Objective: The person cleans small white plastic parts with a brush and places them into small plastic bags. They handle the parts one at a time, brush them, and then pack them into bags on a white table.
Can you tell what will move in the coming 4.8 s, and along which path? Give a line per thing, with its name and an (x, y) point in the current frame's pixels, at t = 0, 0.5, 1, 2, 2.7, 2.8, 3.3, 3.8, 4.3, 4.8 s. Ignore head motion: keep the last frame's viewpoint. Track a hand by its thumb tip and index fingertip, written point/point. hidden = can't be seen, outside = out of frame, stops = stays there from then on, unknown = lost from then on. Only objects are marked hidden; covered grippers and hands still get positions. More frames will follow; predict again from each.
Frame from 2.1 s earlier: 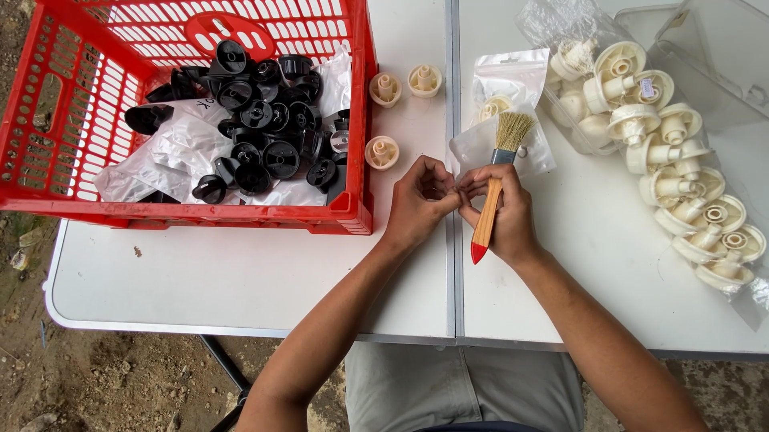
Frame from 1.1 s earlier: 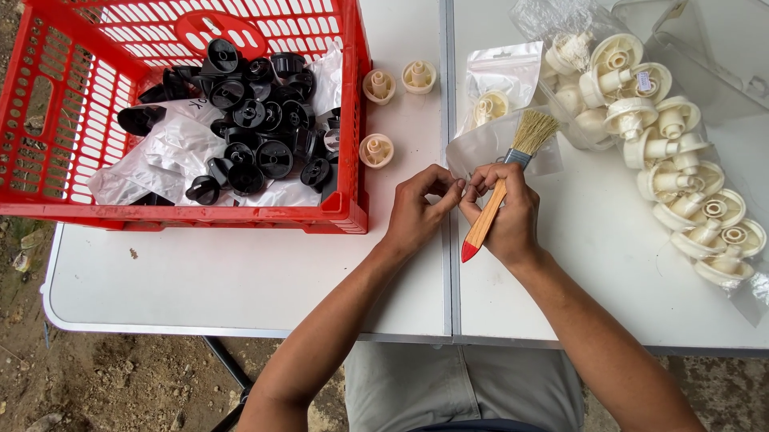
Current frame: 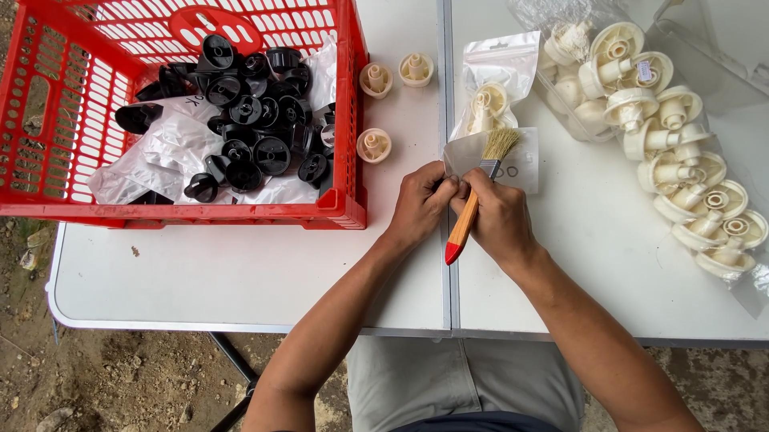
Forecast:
wooden paintbrush with red tip: (476, 196) (481, 192) (490, 192) (475, 196) (523, 160) (533, 162) (521, 173) (526, 159) (501, 187) (500, 183)
small plastic zip bag with handwritten price: (493, 161) (489, 147) (493, 145) (474, 133) (444, 124) (445, 121) (464, 198) (456, 194) (446, 183) (451, 181)
left hand: (456, 176)/(455, 193) (450, 177)/(445, 188) (453, 181)/(444, 197) (430, 168)/(419, 147) (453, 184)/(443, 179) (460, 194)/(443, 179) (497, 226)/(482, 145) (494, 222)/(467, 147) (484, 205)/(441, 136) (479, 218)/(443, 144)
right hand: (458, 189)/(464, 191) (456, 184)/(459, 185) (470, 183)/(477, 190) (459, 193)/(462, 188) (470, 172)/(502, 150) (480, 160)/(515, 148) (479, 179)/(501, 167) (478, 174)/(510, 150) (469, 192)/(480, 187) (466, 198)/(478, 187)

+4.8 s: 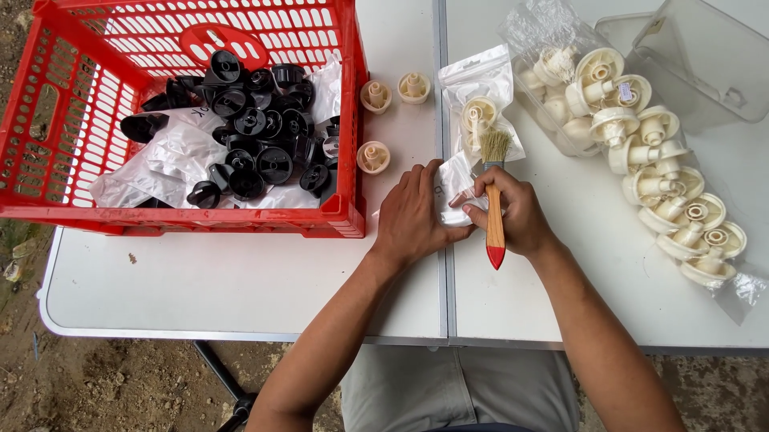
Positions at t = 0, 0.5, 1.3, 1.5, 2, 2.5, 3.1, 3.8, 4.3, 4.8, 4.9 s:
wooden paintbrush with red tip: (494, 197) (489, 196) (519, 169) (413, 143) (474, 105) (507, 178) (468, 196) (493, 217) stops
small plastic zip bag with handwritten price: (447, 194) (455, 198) (430, 195) (371, 224) (426, 221) stops
cream plastic knob: (374, 157) (374, 157) (374, 157) (374, 157) (421, 117) (422, 174) (419, 161) stops
left hand: (474, 230)/(439, 159) (476, 214)/(450, 157) (465, 208)/(418, 160) (456, 211)/(423, 164) (453, 189)/(407, 141) (449, 183)/(419, 145) (435, 174)/(413, 133) (423, 177)/(412, 131) (413, 186)/(420, 132) (418, 186)/(424, 146) (417, 185)/(419, 144)
right hand: (462, 211)/(474, 200) (471, 211)/(476, 200) (478, 167)/(498, 165) (400, 173)/(401, 150) (423, 115)/(458, 107) (490, 172)/(488, 151) (453, 191)/(455, 164) (477, 202)/(467, 187) (473, 198)/(462, 183) (465, 195)/(453, 190) (473, 195)/(461, 193)

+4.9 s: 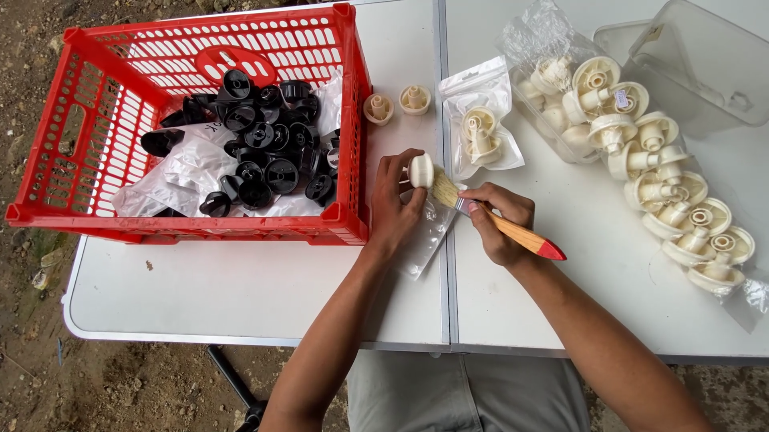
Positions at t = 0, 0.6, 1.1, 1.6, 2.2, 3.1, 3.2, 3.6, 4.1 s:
wooden paintbrush with red tip: (490, 218) (483, 209) (487, 212) (481, 208) (485, 201) (481, 219) (487, 214) (487, 213) (472, 218)
left hand: (420, 192)/(420, 152) (426, 188)/(412, 152) (423, 181)/(409, 145) (427, 180)/(415, 144) (424, 177)/(411, 144) (424, 179)/(414, 145) (426, 179)/(417, 145) (424, 178)/(413, 146) (427, 186)/(421, 147)
right hand: (474, 201)/(462, 199) (469, 197)/(457, 187) (474, 194)/(460, 186) (466, 195)/(454, 179) (474, 191)/(463, 174) (466, 202)/(450, 199) (474, 198)/(461, 186) (474, 196)/(459, 180) (456, 201)/(441, 198)

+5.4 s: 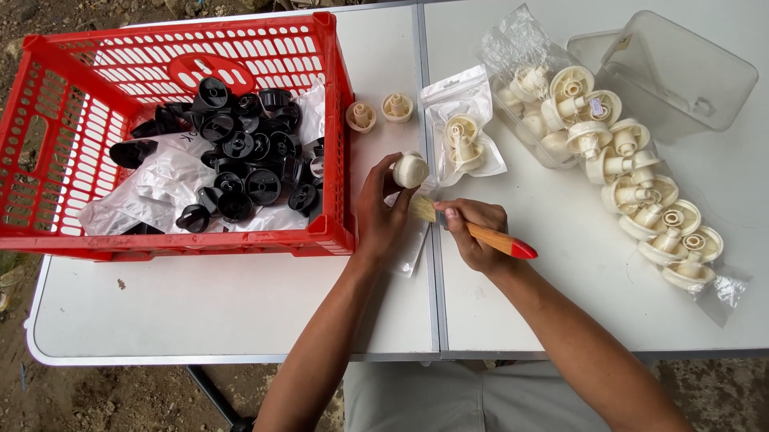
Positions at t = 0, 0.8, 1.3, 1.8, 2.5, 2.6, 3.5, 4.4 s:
wooden paintbrush with red tip: (471, 229) (479, 224) (481, 215) (479, 224) (487, 217) (488, 218) (481, 209) (481, 219)
left hand: (416, 184)/(398, 151) (406, 188)/(402, 158) (411, 190)/(409, 160) (414, 188)/(408, 156) (417, 191)/(414, 157) (417, 190)/(415, 159) (421, 189)/(413, 153) (423, 183)/(408, 150)
right hand: (455, 210)/(438, 208) (467, 204)/(447, 205) (465, 199)/(454, 185) (465, 203)/(448, 200) (476, 201)/(462, 184) (477, 201)/(464, 183) (471, 201)/(462, 179) (470, 206)/(459, 186)

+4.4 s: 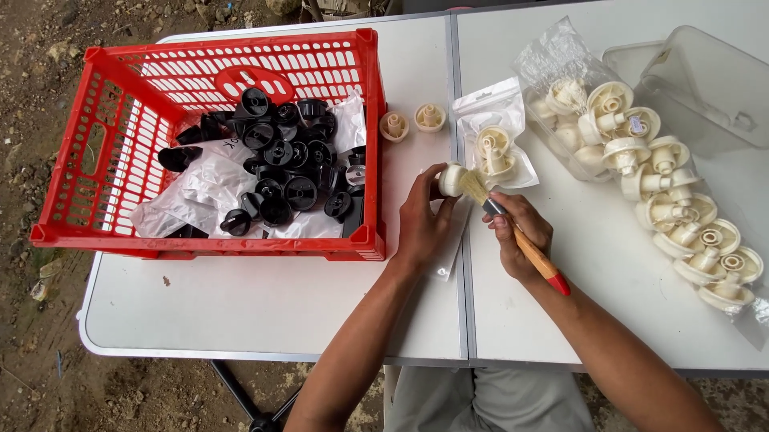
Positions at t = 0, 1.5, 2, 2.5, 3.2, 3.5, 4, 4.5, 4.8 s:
wooden paintbrush with red tip: (514, 232) (537, 221) (522, 224) (532, 231) (530, 226) (528, 229) (532, 231) (510, 236) (503, 237)
cream plastic knob: (453, 180) (462, 184) (459, 180) (458, 179) (456, 178) (454, 175) (451, 179) (431, 180) (440, 189)
left hand: (456, 194)/(443, 162) (464, 198)/(452, 165) (463, 196)/(448, 161) (461, 194)/(445, 160) (461, 193)/(444, 158) (458, 190)/(439, 157) (453, 191)/(441, 158) (439, 191)/(419, 165) (448, 204)/(433, 174)
right hand: (504, 218)/(493, 198) (531, 203)/(517, 185) (510, 207)/(500, 190) (515, 210)/(496, 208) (522, 207)/(508, 188) (512, 209)/(493, 208) (515, 210)/(497, 203) (494, 218)/(488, 203) (477, 221)/(478, 208)

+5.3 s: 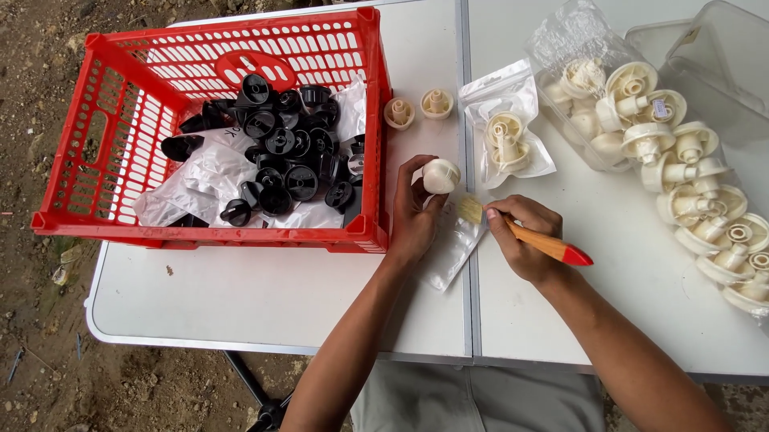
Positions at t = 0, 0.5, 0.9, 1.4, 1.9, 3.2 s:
left hand: (447, 193)/(430, 158) (445, 193)/(425, 156) (447, 188)/(426, 149) (463, 189)/(439, 151) (463, 193)/(436, 155) (467, 199)/(446, 155)
right hand: (490, 208)/(486, 209) (504, 197)/(498, 188) (507, 201)/(500, 187) (509, 206)/(501, 180) (515, 203)/(498, 184) (511, 206)/(493, 208)

